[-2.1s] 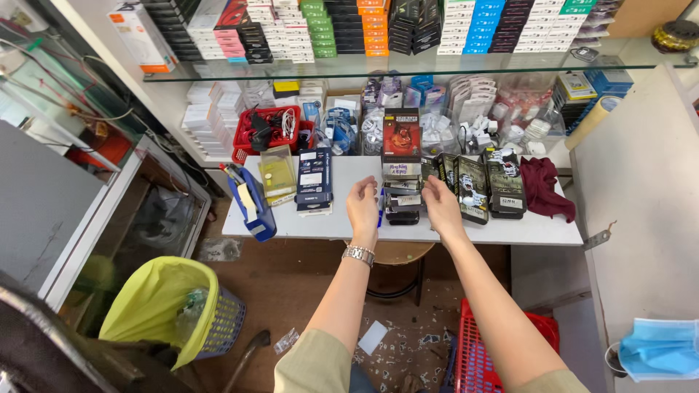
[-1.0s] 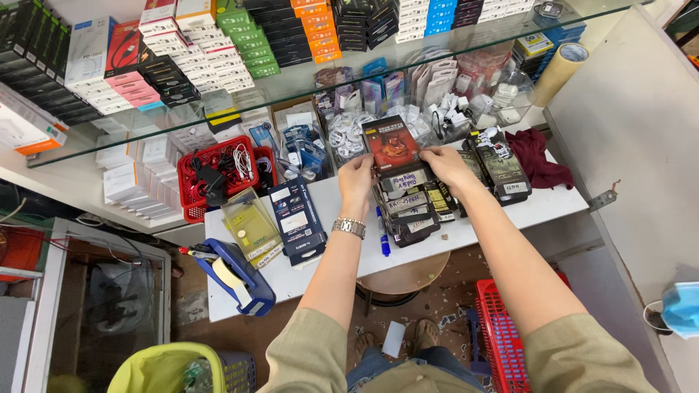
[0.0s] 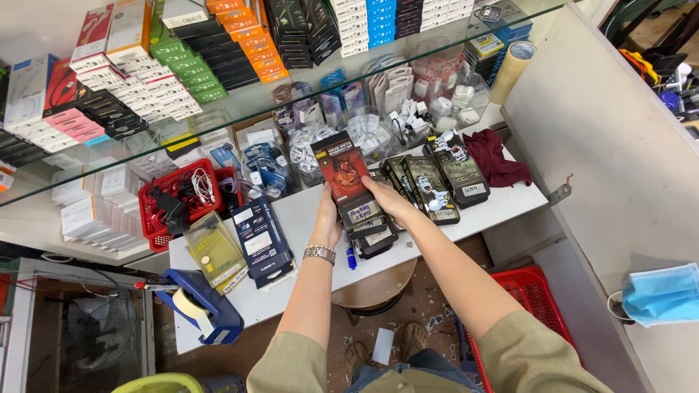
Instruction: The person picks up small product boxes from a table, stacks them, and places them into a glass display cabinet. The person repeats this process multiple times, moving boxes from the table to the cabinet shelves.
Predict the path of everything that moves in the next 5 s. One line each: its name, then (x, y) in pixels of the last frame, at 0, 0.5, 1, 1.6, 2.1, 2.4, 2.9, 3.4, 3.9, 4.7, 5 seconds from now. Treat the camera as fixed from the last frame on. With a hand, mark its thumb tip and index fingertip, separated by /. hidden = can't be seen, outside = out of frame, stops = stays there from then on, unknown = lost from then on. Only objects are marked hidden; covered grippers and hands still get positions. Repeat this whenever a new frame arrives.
stack of boxes with red-and-black box on top: (347, 180) (344, 170) (348, 176) (301, 171) (295, 209) (297, 198) (298, 196) (287, 208) (271, 208) (329, 187) (369, 179)
gorilla box labelled XS/11 Pro: (369, 229) (370, 221) (367, 222) (324, 218) (316, 250) (322, 247) (323, 240) stops
left hand: (327, 183)/(345, 181) (329, 172)/(347, 175) (336, 177)/(346, 183) (287, 171)/(306, 184) (281, 208)/(298, 215) (283, 195)/(301, 204) (286, 195)/(299, 205) (268, 206)/(290, 213) (254, 208)/(277, 215) (314, 191)/(325, 195) (354, 183)/(364, 185)
right hand: (365, 177)/(365, 186) (364, 164)/(362, 172) (368, 170)/(364, 176) (320, 169)/(317, 180) (307, 205)/(310, 215) (308, 191)/(305, 208) (306, 189)/(308, 206) (324, 207)/(324, 205) (336, 207)/(334, 198) (380, 197)/(377, 183) (404, 201)/(401, 188)

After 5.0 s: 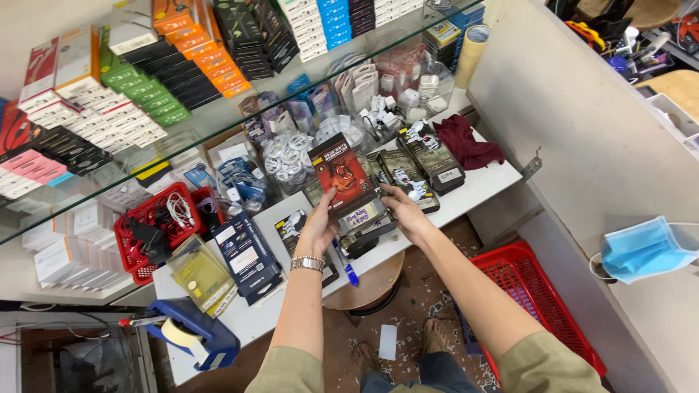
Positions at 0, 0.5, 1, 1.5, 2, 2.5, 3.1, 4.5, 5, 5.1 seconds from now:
stack of boxes with red-and-black box on top: (346, 183) (429, 168) (501, 166) (493, 165) (497, 155) stops
gorilla box with black-and-yellow sides: (408, 179) (408, 179) (408, 179) (411, 182) (416, 177) (399, 173) (405, 163) (421, 168) (406, 174) (406, 174)
left hand: (332, 190)/(343, 190) (421, 168)/(407, 173) (481, 167)/(477, 174) (400, 188)/(390, 191) (396, 185)/(398, 185) (391, 188)/(388, 191) (412, 173)/(407, 167) (417, 180)/(417, 179) (322, 212)/(322, 213) (322, 207)/(325, 204)
right hand: (384, 200)/(380, 187) (453, 172)/(445, 165) (518, 168)/(507, 165) (497, 165)/(498, 167) (486, 156)/(507, 139) (441, 176)/(443, 167) (451, 174)/(465, 157) (443, 173)/(467, 159) (366, 211)/(367, 208) (364, 210)/(367, 203)

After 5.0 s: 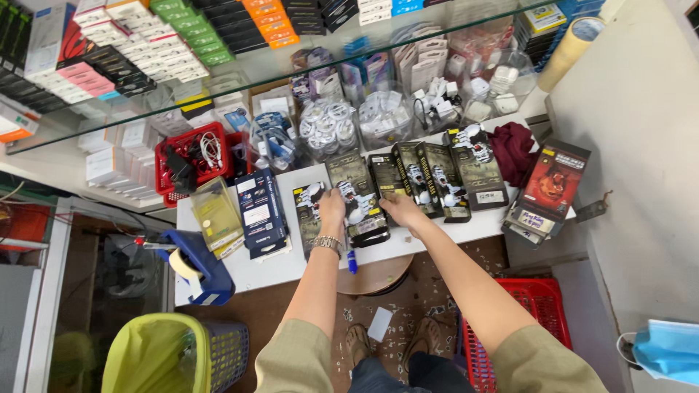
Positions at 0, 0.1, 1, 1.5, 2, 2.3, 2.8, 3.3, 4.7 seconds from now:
gorilla box labelled X Max: hidden hidden (311, 218) (311, 218) (327, 205) (329, 202) (286, 192) (286, 214) hidden
gorilla box with purple handwritten label: (356, 195) (357, 190) (354, 163) (378, 174) (337, 186) stops
left hand: (335, 187)/(337, 187) (336, 182)/(342, 179) (343, 159)/(353, 173) (376, 182)/(377, 184) (347, 209)/(349, 217) (354, 209)/(348, 212) (314, 198)/(321, 198) (310, 220)/(314, 220) (307, 219)/(307, 213)
right hand: (381, 200)/(385, 196) (380, 198)/(387, 190) (384, 171)/(393, 161) (411, 183)/(419, 172) (375, 203)/(374, 200) (379, 214)/(380, 208) (383, 231)/(396, 227) (388, 225)/(390, 227) (341, 218)/(343, 210)

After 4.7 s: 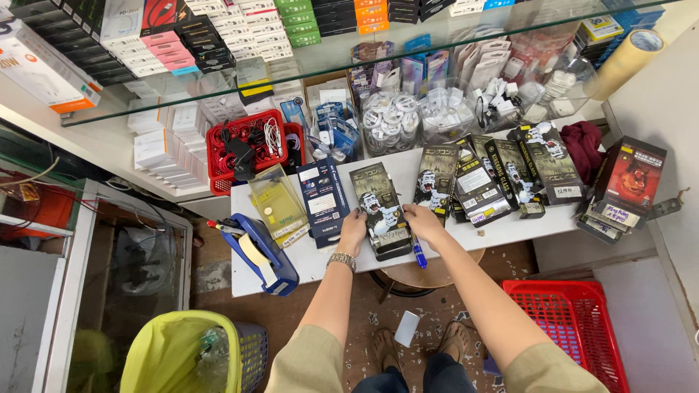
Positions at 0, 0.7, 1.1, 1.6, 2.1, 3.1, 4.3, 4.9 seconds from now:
gorilla box labelled XS/11 Pro: (380, 207) (383, 202) (387, 202) (370, 202) (377, 213) (384, 246) hidden hidden
gorilla box labelled X Max: hidden hidden hidden (399, 187) (329, 190) (371, 202) (406, 216) outside
left hand: (365, 216)/(360, 211) (367, 206)/(373, 208) (367, 209)/(372, 217) (363, 197)/(360, 209) (316, 186)/(325, 190) (362, 205)/(371, 213) (371, 195)/(379, 211) (520, 254)/(503, 267)
right hand: (405, 214)/(403, 207) (396, 214)/(399, 215) (404, 214)/(405, 213) (418, 203)/(413, 203) (390, 211)/(402, 200) (383, 208)/(379, 209) (410, 194)/(405, 201) (569, 289)/(543, 290)

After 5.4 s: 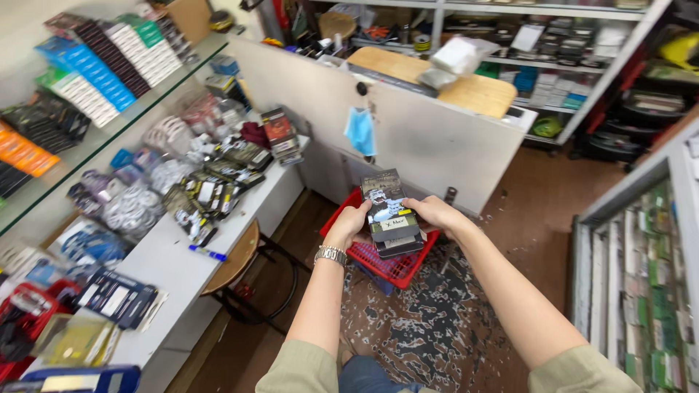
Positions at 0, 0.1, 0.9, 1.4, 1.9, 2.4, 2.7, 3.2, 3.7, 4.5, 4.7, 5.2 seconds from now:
gorilla box labelled X Max: (390, 210) (420, 216) (577, 182) (592, 102) (594, 64) (565, 29) (552, 18) (531, 22) (517, 20) outside stops
left hand: (370, 199)/(373, 216) (399, 204)/(400, 221) (552, 173)/(528, 193) (572, 103)/(549, 121) (570, 70)/(553, 90) (542, 37)/(534, 56) (534, 27)/(527, 47) (508, 29)/(508, 41) (495, 40)/(495, 43) (525, 29)/(525, 39) (533, 30)/(531, 39) (555, 44)/(555, 53)
right hand: (403, 201)/(407, 219) (434, 208)/(436, 227) (592, 194)/(574, 210) (607, 114)/(589, 133) (603, 76)/(590, 91) (569, 40)/(559, 55) (557, 31)/(549, 44) (535, 29)/(529, 39) (522, 25)/(517, 33) (530, 39)/(524, 43) (535, 41)/(529, 44) (560, 49)/(551, 52)

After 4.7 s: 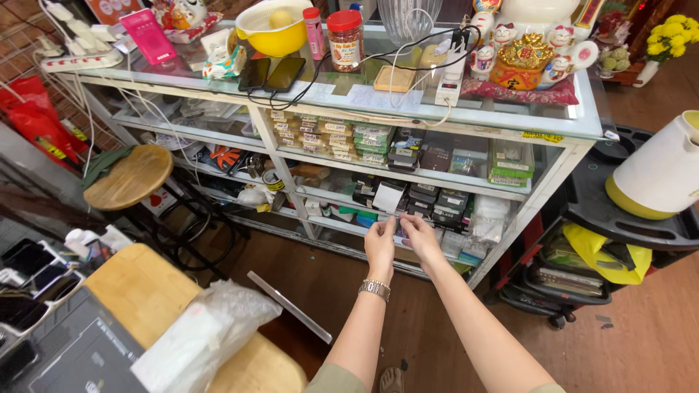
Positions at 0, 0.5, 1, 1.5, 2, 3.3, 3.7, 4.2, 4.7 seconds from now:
left hand: (391, 216)/(394, 223) (399, 295)/(405, 300) outside outside outside outside outside outside outside
right hand: (403, 221)/(399, 217) (413, 292)/(407, 282) outside outside outside outside outside outside outside

